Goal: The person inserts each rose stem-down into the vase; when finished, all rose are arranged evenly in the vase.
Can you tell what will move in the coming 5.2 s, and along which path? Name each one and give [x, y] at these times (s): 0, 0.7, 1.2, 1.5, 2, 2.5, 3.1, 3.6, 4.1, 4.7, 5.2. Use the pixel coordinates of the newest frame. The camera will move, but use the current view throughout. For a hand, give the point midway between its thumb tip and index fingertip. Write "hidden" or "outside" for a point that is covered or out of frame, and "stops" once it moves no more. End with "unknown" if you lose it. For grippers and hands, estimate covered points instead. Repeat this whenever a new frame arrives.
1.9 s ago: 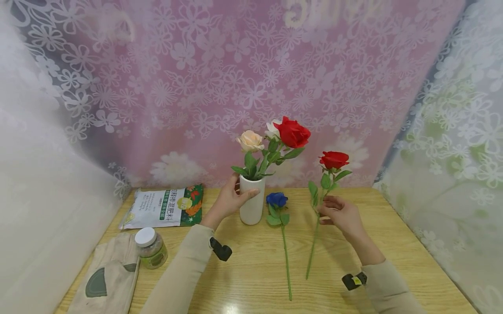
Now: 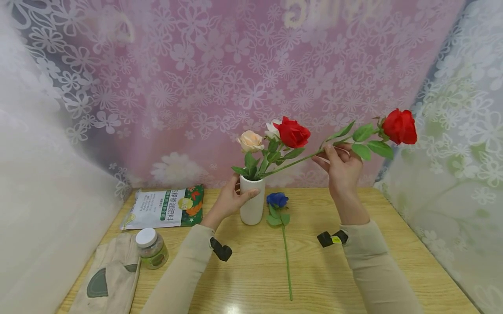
red rose: [399, 127] [354, 131] [319, 128] [314, 124] [303, 127] [300, 132] [304, 129] [306, 126] [302, 124] [294, 139] [294, 140]
right hand: [335, 146] [298, 151] [278, 158] [277, 161] [274, 165] [272, 170] [274, 167] [279, 158] [278, 153] [272, 165] [274, 169]

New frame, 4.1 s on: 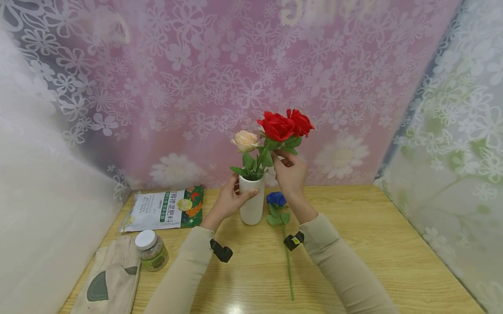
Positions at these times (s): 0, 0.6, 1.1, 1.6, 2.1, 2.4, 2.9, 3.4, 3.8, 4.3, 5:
red rose: [300, 123] [292, 138] stops
blue rose: [277, 200] [277, 200] [277, 200] [277, 200] [277, 200] [277, 200] [277, 200] [278, 199] [282, 198] [294, 175] [331, 143]
right hand: [277, 152] [271, 164] [273, 169] [287, 187] [293, 206] [292, 215] [290, 222] [289, 225] [292, 225] [297, 206] [313, 179]

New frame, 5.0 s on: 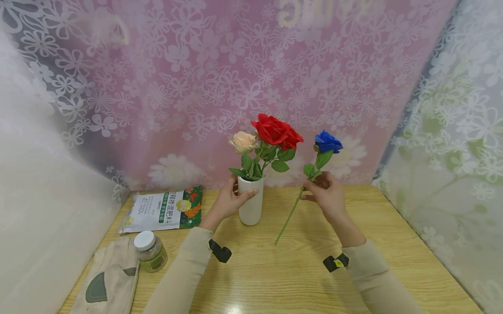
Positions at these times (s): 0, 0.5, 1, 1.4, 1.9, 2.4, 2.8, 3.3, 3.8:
blue rose: [328, 143] [348, 123] [378, 117] [373, 116] [351, 121] [352, 115] [335, 118] [293, 140] [287, 142]
right hand: [311, 179] [320, 160] [330, 144] [326, 141] [308, 145] [312, 141] [300, 140] [274, 158] [272, 167]

